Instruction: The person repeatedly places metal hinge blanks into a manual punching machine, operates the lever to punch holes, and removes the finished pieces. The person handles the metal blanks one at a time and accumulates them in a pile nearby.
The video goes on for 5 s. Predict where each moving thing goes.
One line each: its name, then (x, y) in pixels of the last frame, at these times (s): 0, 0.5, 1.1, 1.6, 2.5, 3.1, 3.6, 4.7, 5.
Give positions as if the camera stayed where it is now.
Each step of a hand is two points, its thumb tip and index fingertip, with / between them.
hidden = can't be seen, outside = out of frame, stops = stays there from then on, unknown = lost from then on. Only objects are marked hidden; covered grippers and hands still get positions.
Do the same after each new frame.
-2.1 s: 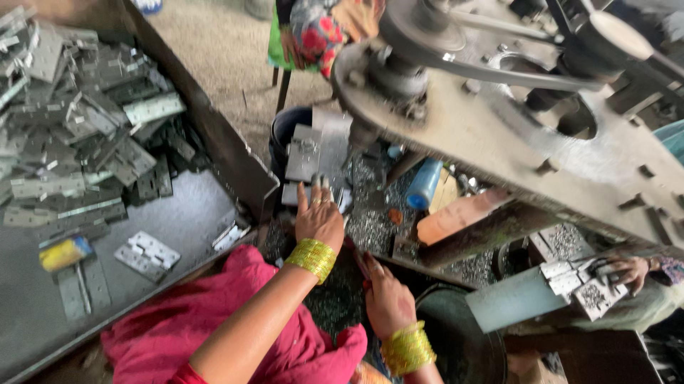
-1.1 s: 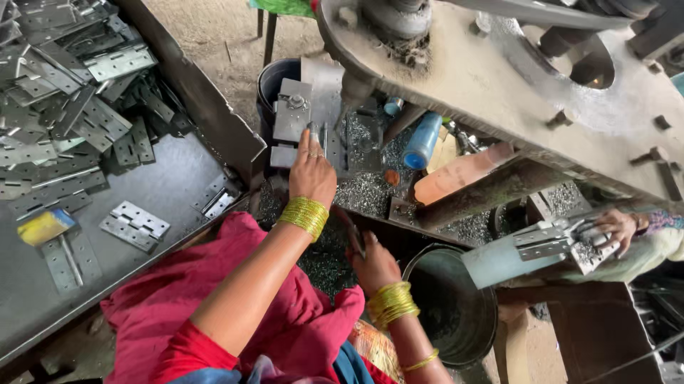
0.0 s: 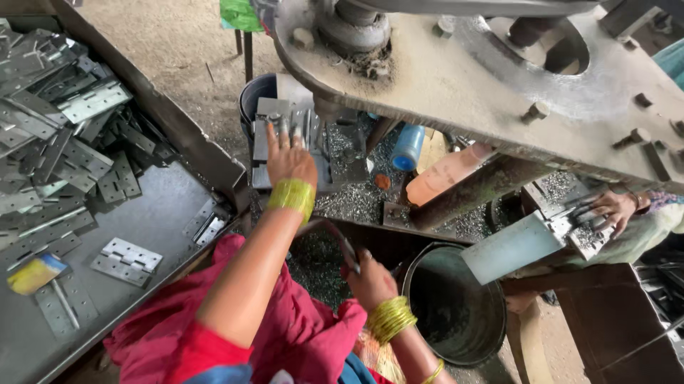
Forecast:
bent metal lever handle: (337, 235) (338, 235) (329, 219) (332, 220) (337, 232) (336, 240) stops
perforated steel hinge: (306, 128) (305, 124) (305, 124) (305, 124) (305, 124) (304, 115) (305, 112) (306, 95) (303, 84)
perforated steel hinge: (207, 224) (207, 224) (213, 211) (191, 238) (309, 157) (307, 154) (307, 151) (306, 132) (304, 118)
left hand: (301, 167)/(299, 157) (308, 201)/(302, 181) (213, 228)/(191, 196) (194, 243)/(188, 233) (314, 171)/(299, 155) (306, 184)/(299, 174) (309, 177)/(302, 164) (303, 163)/(300, 157) (308, 152)/(302, 145)
right hand: (347, 274)/(353, 264) (360, 260)/(374, 235) (352, 244)/(360, 224) (350, 247)/(358, 228) (335, 267)/(354, 233) (343, 276)/(354, 267) (348, 271)/(353, 267) (349, 277)/(354, 270) (349, 274)/(359, 260)

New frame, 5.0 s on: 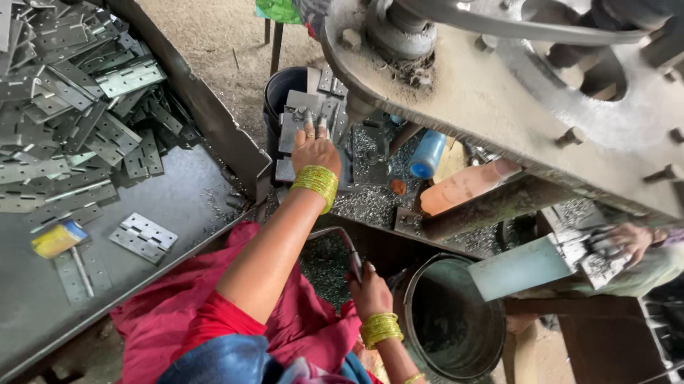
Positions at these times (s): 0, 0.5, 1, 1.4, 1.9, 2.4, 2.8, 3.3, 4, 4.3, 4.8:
bent metal lever handle: (346, 238) (345, 240) (350, 222) (351, 224) (346, 242) (346, 240) (346, 238) (353, 237) (352, 210) (357, 207) (351, 212)
perforated steel hinge: (329, 115) (332, 118) (334, 180) (337, 168) (330, 147) (330, 137) (330, 130) (330, 120) stops
perforated steel hinge: (143, 238) (143, 238) (143, 238) (143, 238) (143, 238) (143, 238) (143, 238) (143, 238) (143, 238) (143, 238) (164, 236)
small yellow and blue bottle: (59, 239) (59, 239) (59, 239) (59, 239) (59, 239) (59, 239) (59, 239) (59, 239) (66, 234) outside outside
left hand: (329, 150)/(324, 141) (331, 139)/(324, 127) (328, 181)/(336, 177) (343, 186)/(328, 181) (332, 177)/(322, 173) (328, 166)/(323, 156) (322, 160)/(323, 150) (332, 147)/(326, 143) (96, 241)/(72, 221) (3, 273)/outside (175, 230)/(144, 218)
right hand: (354, 274)/(366, 261) (346, 280)/(358, 263) (364, 234)/(380, 217) (360, 237)/(371, 223) (351, 277)/(361, 265) (350, 272)/(361, 261) (355, 275)/(365, 262) (353, 275)/(360, 268) (389, 226)/(396, 221) (395, 217)/(398, 216) (381, 225)/(388, 219)

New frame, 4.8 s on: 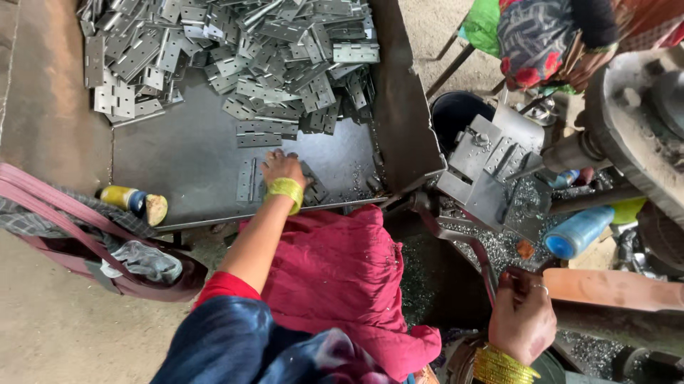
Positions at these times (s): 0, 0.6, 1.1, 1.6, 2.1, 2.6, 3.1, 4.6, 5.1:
bent metal lever handle: (478, 247) (472, 248) (480, 269) (444, 269) (446, 267) (452, 263) (455, 259) (475, 258) (477, 256)
perforated steel hinge: (507, 160) (507, 160) (507, 160) (526, 151) (540, 144) (580, 140) stops
perforated steel hinge: (309, 183) (307, 187) (487, 196) (490, 182) (494, 175) (497, 175) (495, 174) (506, 164) (492, 204)
left hand: (308, 182)/(292, 161) (296, 176)/(295, 173) (479, 228)/(481, 213) (465, 208)/(456, 201) (474, 199)/(465, 194) (476, 200)/(471, 189) (475, 195)/(468, 183) (479, 212)/(479, 173) (460, 232)/(464, 212)
right hand: (505, 276)/(514, 275) (491, 273)/(497, 272) (483, 278)/(493, 276) (431, 303)/(448, 296) (440, 306)/(453, 299) (442, 302)/(457, 300) (442, 299)/(461, 296) (482, 279)/(503, 275) (496, 278)/(511, 273)

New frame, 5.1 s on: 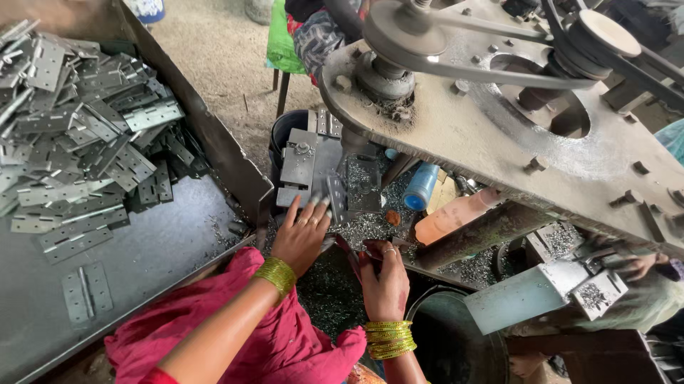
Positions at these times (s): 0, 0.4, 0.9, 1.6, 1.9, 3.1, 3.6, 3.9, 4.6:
bent metal lever handle: (344, 245) (356, 259) (349, 250) (353, 258) (347, 264) (349, 266) (348, 245) (357, 245) (352, 238)
perforated steel hinge: (335, 197) (344, 173) (330, 186) (327, 173) (325, 169) (331, 153) stops
perforated steel hinge: hidden hidden hidden hidden hidden hidden hidden (117, 224) (163, 240)
left hand: (329, 232)/(325, 213) (356, 195)/(351, 195) (330, 208)/(326, 198) (331, 196)/(327, 186) (323, 191)/(326, 168) (332, 174)/(329, 167) (147, 235)/(123, 222) (139, 237)/(103, 217) (162, 257)/(151, 249)
right hand: (366, 256)/(375, 246) (367, 255)/(371, 245) (365, 259)/(367, 245) (358, 288)/(370, 276) (354, 298)/(363, 292) (349, 303)/(359, 296) (372, 283)/(379, 267) (386, 276)/(387, 268) (376, 269)/(381, 254)

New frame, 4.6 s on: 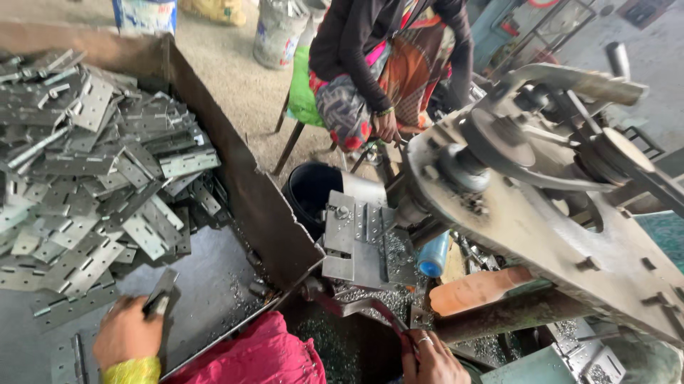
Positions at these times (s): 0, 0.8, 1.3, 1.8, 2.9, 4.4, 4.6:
perforated steel hinge: (160, 292) (115, 323) (132, 323) (141, 321) (138, 322) (131, 320) (172, 304)
left hand: (157, 313)/(145, 303) (114, 334)/(95, 319) (122, 323)/(116, 313) (128, 321)/(116, 310) (128, 323)/(123, 310) (122, 320)/(123, 319) (152, 313)/(157, 306)
right hand: (407, 344)/(411, 327) (416, 347)/(412, 332) (411, 338)/(405, 325) (406, 335)/(403, 324) (402, 351)/(402, 337) (388, 349)/(389, 325) (388, 350)/(389, 326)

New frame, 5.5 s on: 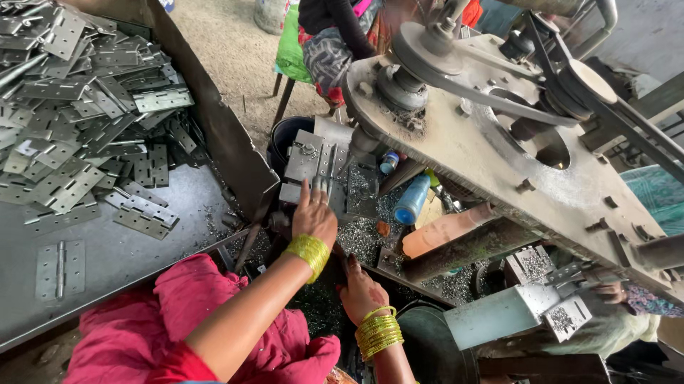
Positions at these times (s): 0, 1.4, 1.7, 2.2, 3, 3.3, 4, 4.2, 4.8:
bent metal lever handle: (339, 252) (333, 272) (332, 273) (335, 273) (337, 245) (347, 258) (332, 270) (339, 265) (334, 271)
perforated steel hinge: (332, 161) (338, 142) (339, 133) (336, 126) hidden hidden hidden hidden hidden
perforated steel hinge: (328, 195) (329, 176) (332, 166) (333, 157) (325, 195) (337, 182) (329, 181) (328, 186) (330, 176)
left hand: (323, 222)/(317, 218) (330, 201)/(322, 201) (328, 190)/(325, 185) (330, 181)/(329, 172) (328, 208)/(332, 197) (350, 203)/(344, 197) (338, 204)/(324, 193) (326, 206)/(319, 199) (331, 196)/(322, 192)
right hand: (341, 287)/(354, 256) (337, 306)/(346, 302) (341, 307)/(348, 296) (336, 309)/(343, 305) (357, 255)/(370, 245) (359, 262)/(365, 249) (336, 297)/(346, 291) (342, 297)/(352, 289) (336, 301)/(351, 292)

